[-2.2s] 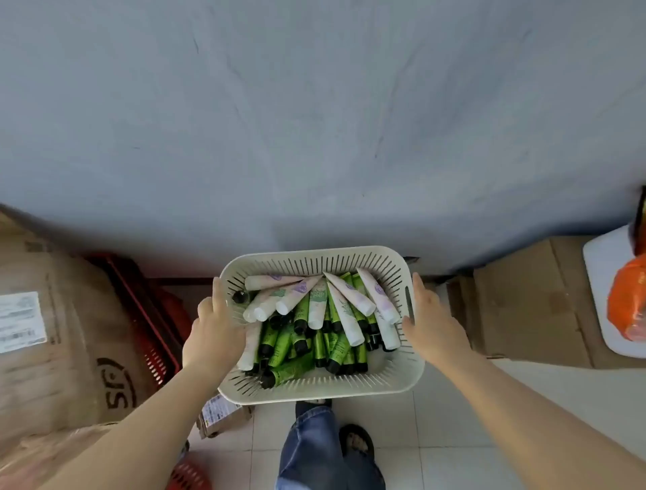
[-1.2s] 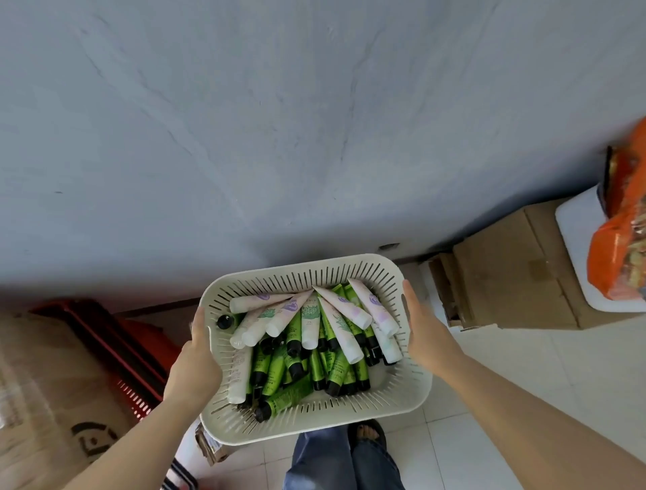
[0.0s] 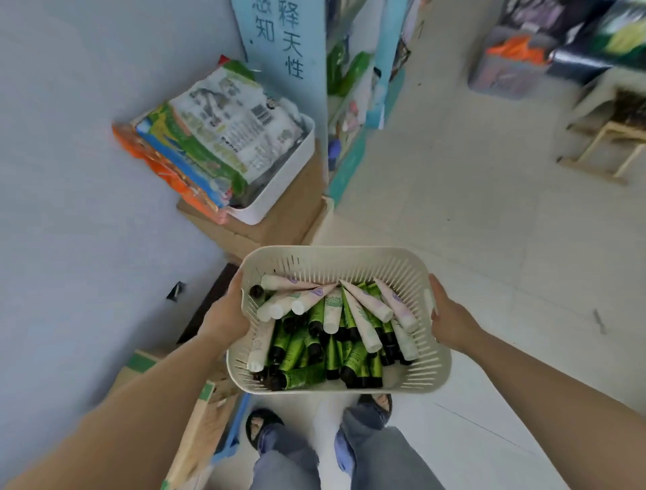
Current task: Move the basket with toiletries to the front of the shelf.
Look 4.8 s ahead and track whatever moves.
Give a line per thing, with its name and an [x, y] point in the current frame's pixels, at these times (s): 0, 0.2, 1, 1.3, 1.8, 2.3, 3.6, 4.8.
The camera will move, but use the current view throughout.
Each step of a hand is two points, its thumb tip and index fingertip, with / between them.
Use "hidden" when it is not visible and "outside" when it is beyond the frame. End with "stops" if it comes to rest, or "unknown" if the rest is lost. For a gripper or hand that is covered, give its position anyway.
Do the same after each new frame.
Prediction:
cream slotted plastic basket: [337, 319] [405, 302] [578, 198] [629, 160] outside outside outside outside
white and purple tube: [313, 298] [383, 278] [578, 163] [634, 127] outside outside outside outside
white and purple tube: [368, 301] [434, 289] [608, 208] outside outside outside outside outside
white tube with green label: [287, 304] [369, 277] [594, 129] outside outside outside outside outside
white tube with green label: [362, 322] [432, 308] [610, 207] outside outside outside outside outside
white and purple tube: [287, 284] [367, 259] [592, 125] outside outside outside outside outside
white tube with green label: [333, 309] [401, 291] [585, 184] [640, 147] outside outside outside outside
left hand: [244, 313]/[241, 265] [325, 278]/[326, 231] [559, 110]/[569, 87] [623, 67]/[636, 50] outside outside outside outside
right hand: [436, 324]/[431, 272] [522, 317]/[520, 265] outside outside outside outside outside outside

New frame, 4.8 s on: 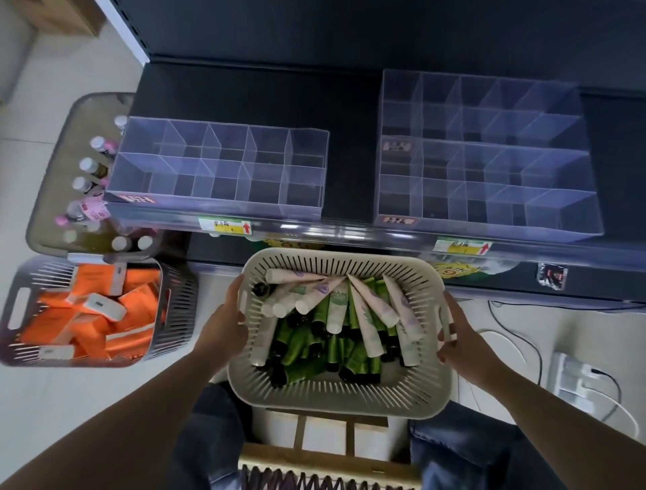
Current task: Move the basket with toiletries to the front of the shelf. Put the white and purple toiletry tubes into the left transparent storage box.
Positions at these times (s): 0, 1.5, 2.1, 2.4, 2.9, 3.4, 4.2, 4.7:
white and purple tube: [318, 294] [318, 303] [320, 297] [320, 297] [320, 297] [327, 300] [319, 324] [272, 310]
white and purple tube: [374, 301] [375, 299] [370, 296] [370, 296] [370, 296] [371, 304] [369, 312] [325, 292]
white tube with green label: [292, 300] [291, 350] hidden hidden hidden hidden hidden hidden
white tube with green label: [366, 323] [366, 342] [361, 329] stops
white and purple tube: [294, 276] [293, 292] [291, 281] stops
white tube with green label: [338, 307] [338, 327] [337, 314] stops
left hand: [248, 326]/[245, 273] [245, 325]/[244, 294] [297, 301]/[296, 307] [320, 285]/[312, 288] [330, 282]/[323, 280] [331, 288]/[326, 277] [332, 322]/[330, 299] [282, 307]/[283, 290]
right hand: [427, 345]/[434, 289] [427, 351]/[431, 318] [399, 310]/[387, 303] [374, 293]/[373, 303] [367, 295]/[370, 292] [367, 290]/[369, 292] [354, 319]/[361, 311] [308, 300]/[309, 282]

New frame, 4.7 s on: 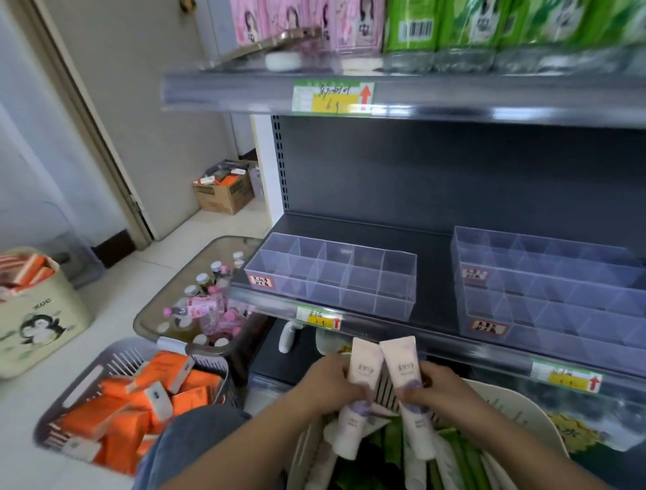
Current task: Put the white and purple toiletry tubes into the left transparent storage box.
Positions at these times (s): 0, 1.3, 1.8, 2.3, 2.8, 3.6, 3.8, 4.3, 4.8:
white and purple tube: [357, 398] [270, 217] [270, 230] stops
white and purple tube: [411, 398] [308, 220] [303, 236] stops
white tube with green label: [415, 467] [415, 467] [415, 467] [415, 467] [415, 467] [415, 467] [415, 467] [415, 467] [448, 485]
left hand: [368, 397]/[368, 382] [278, 216]/[272, 202] [276, 231]/[271, 215] [276, 233]/[268, 216] [274, 215]/[261, 176] [385, 318]/[371, 269] [395, 364]/[382, 317] [389, 426]/[379, 406] [365, 420]/[359, 423]
right hand: [394, 397]/[395, 381] [305, 219]/[305, 212] [300, 237]/[303, 228] [301, 234]/[305, 225] [315, 221]/[323, 197] [415, 327]/[415, 273] [442, 376]/[437, 323] [457, 460]/[458, 435] [449, 462]/[458, 479]

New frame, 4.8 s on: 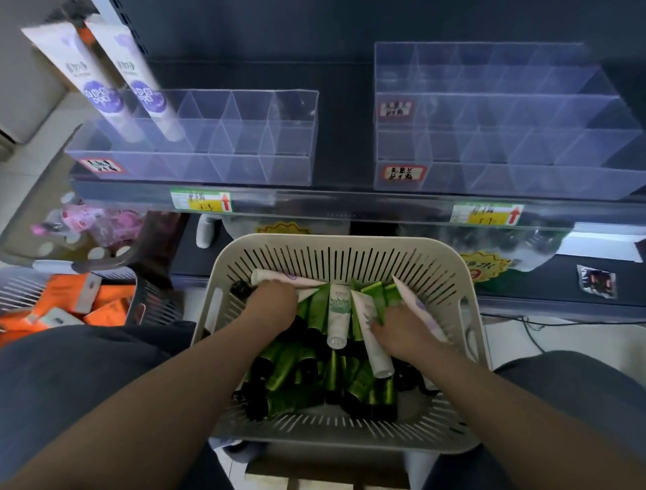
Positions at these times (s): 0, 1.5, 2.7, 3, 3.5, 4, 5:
white tube with green label: [303, 295] [298, 296] [21, 64] [52, 87] [84, 113] [83, 112] [72, 106]
white tube with green label: [371, 334] [347, 308] [92, 65] [109, 84] [121, 110] stops
left hand: [288, 299]/[285, 302] [313, 289]/[309, 288] [26, 58]/[19, 55] [54, 85]/[45, 73] [78, 113]/[72, 92] [71, 116]/[62, 98] [223, 228]/[192, 172]
right hand: [372, 317]/[381, 327] [340, 298]/[337, 284] [92, 63]/[86, 47] [106, 84]/[107, 70] [114, 109]/[117, 90] [113, 110]/[120, 88] [269, 229]/[255, 151]

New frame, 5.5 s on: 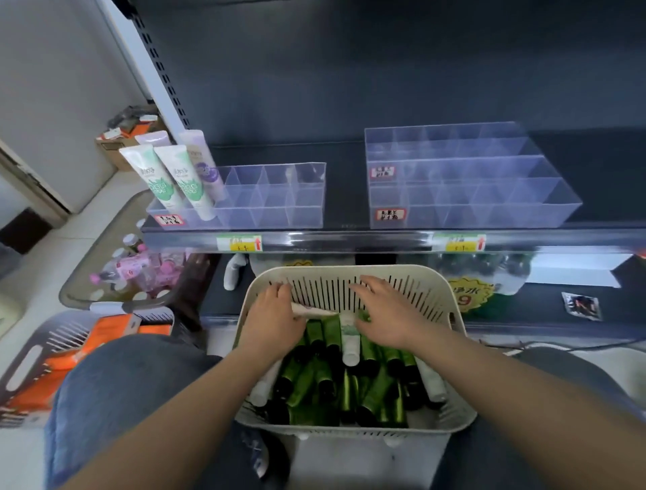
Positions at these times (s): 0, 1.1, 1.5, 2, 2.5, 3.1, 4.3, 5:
white and purple tube: [311, 311] [311, 311] [323, 321] [314, 337] [316, 339] [313, 334] [272, 234] [227, 129]
white tube with green label: [349, 338] [349, 338] [350, 341] [351, 343] [351, 346] [349, 340] [311, 255] [240, 148]
left hand: [301, 313]/[288, 282] [311, 315]/[306, 312] [316, 317]/[308, 323] [319, 324]/[308, 321] [326, 338]/[311, 330] [321, 319]/[317, 330] [274, 227]/[274, 220] [226, 119]/[219, 108]
right hand: [352, 319]/[348, 277] [345, 334]/[350, 333] [348, 337]/[353, 331] [347, 339]/[352, 334] [342, 343]/[347, 340] [345, 343]/[347, 334] [312, 249]/[310, 240] [246, 149]/[245, 140]

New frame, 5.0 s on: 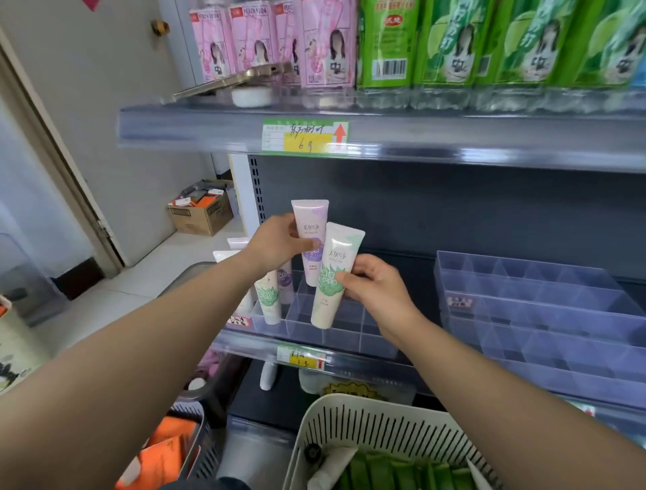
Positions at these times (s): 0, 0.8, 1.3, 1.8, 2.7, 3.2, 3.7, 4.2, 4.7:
white and purple tube: [312, 242] [322, 252] [330, 262] [333, 263] [334, 264] [327, 260] stops
white tube with green label: [334, 276] [318, 287] [310, 297] stops
left hand: [320, 242]/[313, 228] [311, 259]/[308, 257] [317, 268]/[313, 265] [324, 265]/[316, 260] [334, 246]/[340, 235] [402, 321]/[399, 269] [414, 454]/[408, 386] outside/[365, 443] [348, 473]/[344, 464]
right hand: [338, 275]/[336, 264] [321, 290]/[323, 278] [314, 301]/[314, 284] [313, 300]/[315, 285] [353, 286]/[352, 262] [417, 339]/[429, 284] [466, 461]/[471, 392] outside/[502, 489] outside/[492, 481]

